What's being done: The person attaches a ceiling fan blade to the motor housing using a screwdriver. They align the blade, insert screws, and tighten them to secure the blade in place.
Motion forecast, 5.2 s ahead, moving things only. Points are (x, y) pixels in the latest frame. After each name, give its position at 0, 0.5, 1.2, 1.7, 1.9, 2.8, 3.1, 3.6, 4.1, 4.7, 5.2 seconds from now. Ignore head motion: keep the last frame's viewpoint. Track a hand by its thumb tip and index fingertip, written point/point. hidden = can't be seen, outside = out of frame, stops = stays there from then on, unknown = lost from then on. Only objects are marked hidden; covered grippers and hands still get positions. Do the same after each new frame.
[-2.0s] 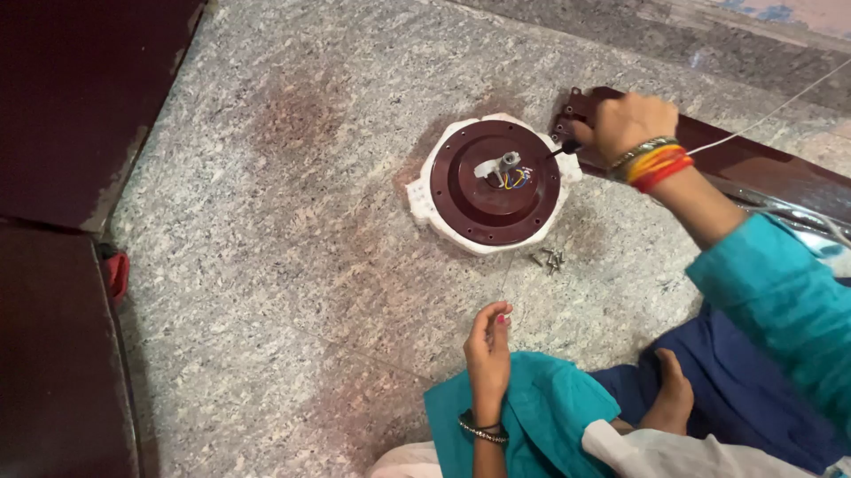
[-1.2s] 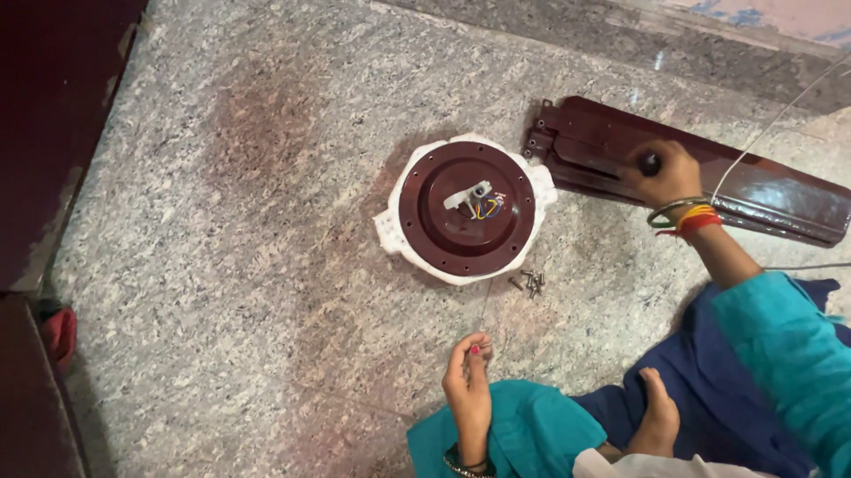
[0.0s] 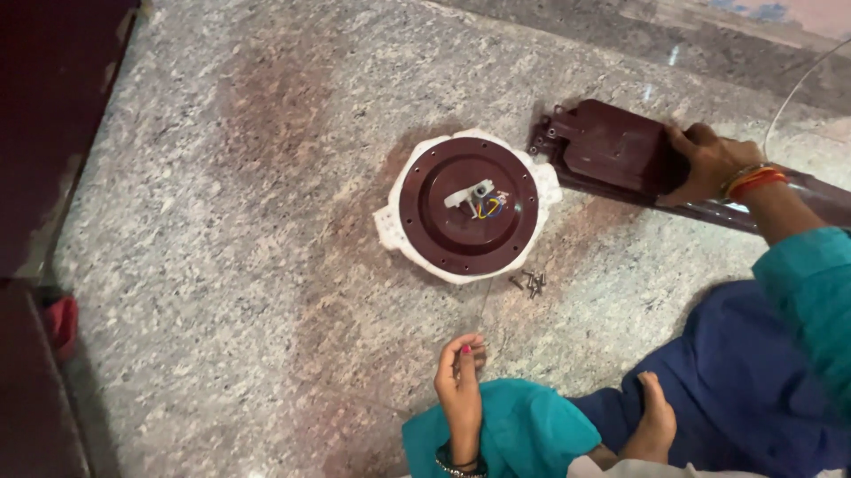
black-handled screwdriver: hidden hidden (557, 412) (542, 326) (523, 334) (514, 349) (524, 346) (551, 280) (548, 273) (543, 290) (518, 304)
maroon fan blade: (718, 173) (734, 243) (278, 456) (289, 459) (365, 474) (393, 463) (399, 446) (402, 453) (398, 452) (397, 446) (392, 448)
left hand: (466, 349)/(473, 338) (484, 362)/(482, 344) (444, 416)/(450, 392) (245, 469)/(252, 449) (328, 448)/(329, 428) (466, 398)/(412, 333) (466, 404)/(419, 330) (470, 403)/(420, 328) (471, 406)/(422, 330) (463, 392)/(409, 331) (456, 390)/(400, 335)
right hand: (659, 209)/(670, 123) (672, 281)/(665, 181) (490, 455)/(478, 316) (496, 285)/(460, 272) (480, 292)/(467, 292) (466, 330)/(470, 324) (469, 330)/(477, 333) (534, 291)/(532, 283) (532, 278)/(528, 267) (536, 287)/(513, 263) (517, 294)/(477, 268)

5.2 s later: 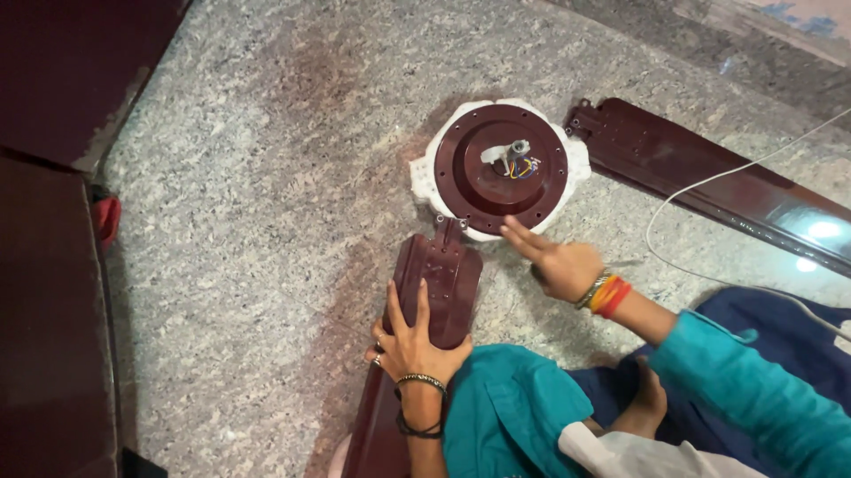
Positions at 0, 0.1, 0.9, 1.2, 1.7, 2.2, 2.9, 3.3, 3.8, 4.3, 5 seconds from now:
black-handled screwdriver: (541, 271) (558, 255) hidden hidden (552, 86) (546, 83) (593, 142) (610, 168) (608, 245) (590, 249) (595, 248)
left hand: (470, 340)/(425, 280) (469, 341)/(424, 280) (472, 348)/(428, 286) (472, 349)/(429, 287) (472, 348)/(428, 284) (471, 347)/(429, 284) (475, 346)/(432, 285) (475, 343)/(437, 289) (487, 343)/(457, 287) stops
right hand: (542, 263)/(508, 231) (545, 251)/(541, 235) (466, 193)/(463, 173) (489, 104)/(497, 98) (494, 114)/(532, 72) (480, 119)/(508, 61) (560, 144)/(588, 143) (584, 163)/(600, 166) (582, 246)/(589, 243) (569, 251)/(573, 247) (574, 248)/(577, 245)

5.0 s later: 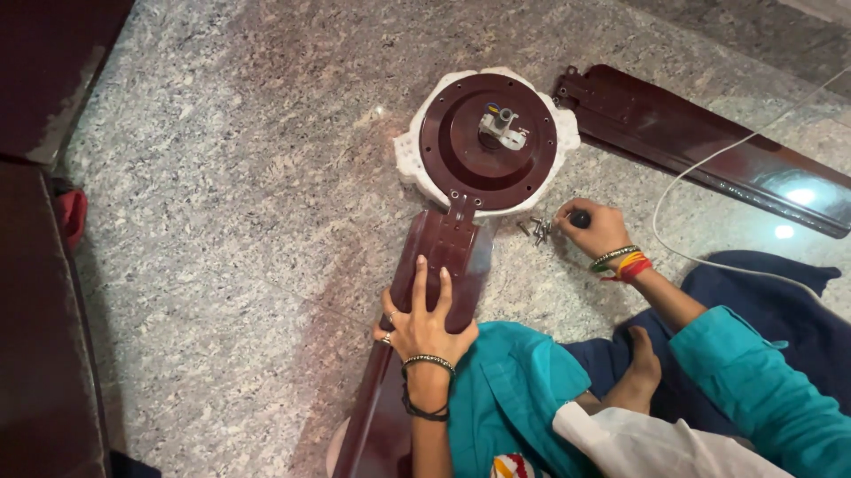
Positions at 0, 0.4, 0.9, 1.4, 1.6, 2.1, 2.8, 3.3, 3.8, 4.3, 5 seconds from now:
black-handled screwdriver: (580, 219) (581, 216) (565, 222) (547, 232) (537, 228) (516, 190) (503, 202) (497, 193) (508, 197) (515, 215) (503, 174)
right hand: (558, 220)/(561, 217) (560, 218)/(563, 215) (543, 223)/(548, 211) (523, 228)/(528, 217) (522, 227)/(527, 217) (489, 194)/(490, 186) (480, 204)/(475, 192) (475, 212)/(478, 183) (487, 205)/(479, 179) (498, 222)/(483, 187) (503, 187)/(498, 155)

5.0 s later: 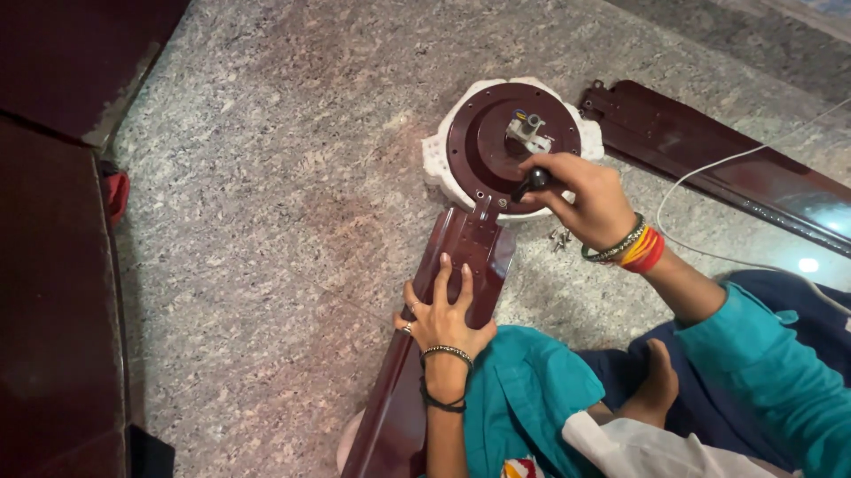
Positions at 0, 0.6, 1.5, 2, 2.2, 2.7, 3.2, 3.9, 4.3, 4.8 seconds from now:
maroon fan blade: (427, 340) (427, 340) (427, 340) (426, 339) (428, 338) (429, 336) (429, 332) (441, 307) (439, 318) (438, 321)
right hand: (529, 195)/(527, 165) (524, 197)/(527, 163) (514, 202)/(526, 168) (514, 196)/(531, 160) (512, 189)/(532, 159) (512, 178)/(538, 145) (511, 177)/(536, 148) (516, 186)/(530, 148) (538, 182)/(531, 158) (513, 179)/(547, 147)

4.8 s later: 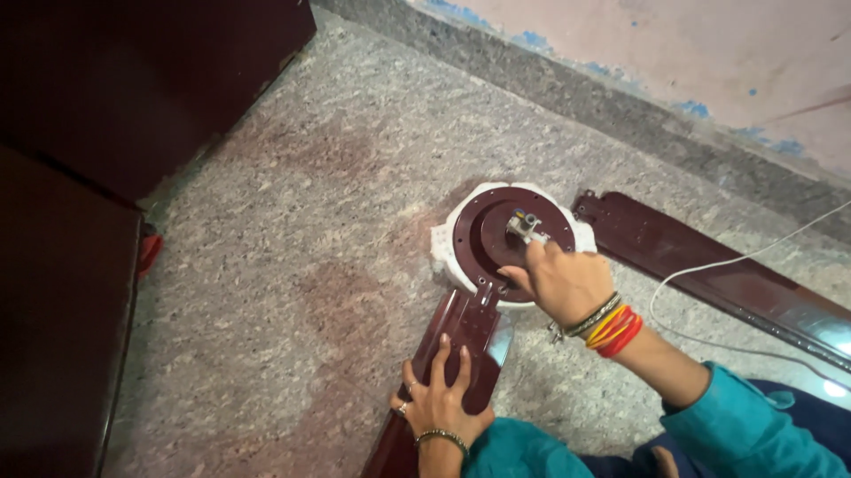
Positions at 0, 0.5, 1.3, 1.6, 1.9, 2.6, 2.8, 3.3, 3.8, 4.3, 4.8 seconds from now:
maroon fan blade: (428, 409) (424, 412) (431, 407) (429, 395) (437, 392) (441, 384) (433, 387) (429, 402) (420, 413) (422, 410) (427, 402)
left hand: (489, 419)/(467, 351) (486, 416)/(466, 352) (489, 417)/(467, 350) (470, 397)/(460, 351) (459, 379)/(464, 350) (460, 368)/(466, 347) (465, 387)/(465, 348) (489, 416)/(467, 346) stops
right hand: (504, 273)/(534, 248) (509, 269)/(536, 255) (508, 274)/(535, 251) (518, 282)/(514, 253) (511, 266)/(531, 248) (509, 279)/(526, 259) (508, 260)/(532, 247) (524, 261)/(535, 240) (530, 286)/(520, 260) (519, 281)/(524, 242) (525, 263)/(537, 251)

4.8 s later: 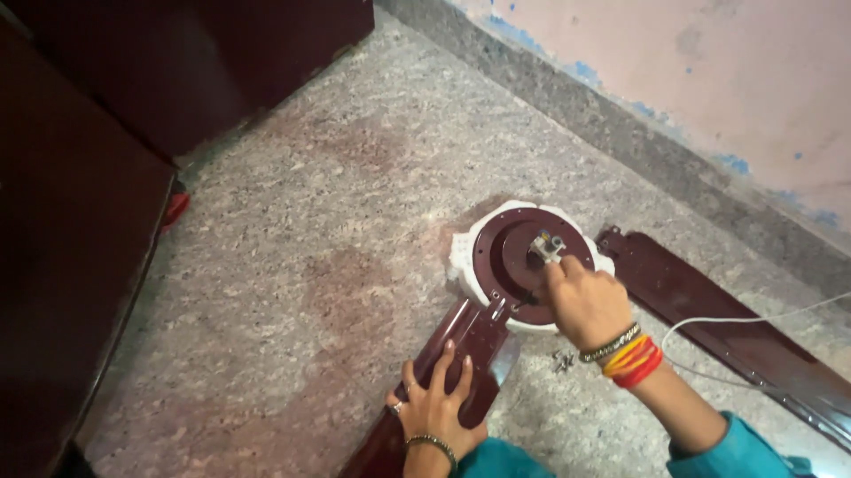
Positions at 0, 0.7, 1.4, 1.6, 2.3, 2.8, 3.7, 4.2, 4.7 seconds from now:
right hand: (542, 289)/(556, 279) (541, 308)/(555, 285) (527, 292)/(539, 273) (527, 286)/(547, 267) (530, 280)/(558, 268) (541, 305)/(539, 277) (540, 308)/(535, 277) (528, 296)/(548, 273) (535, 281)/(552, 271)

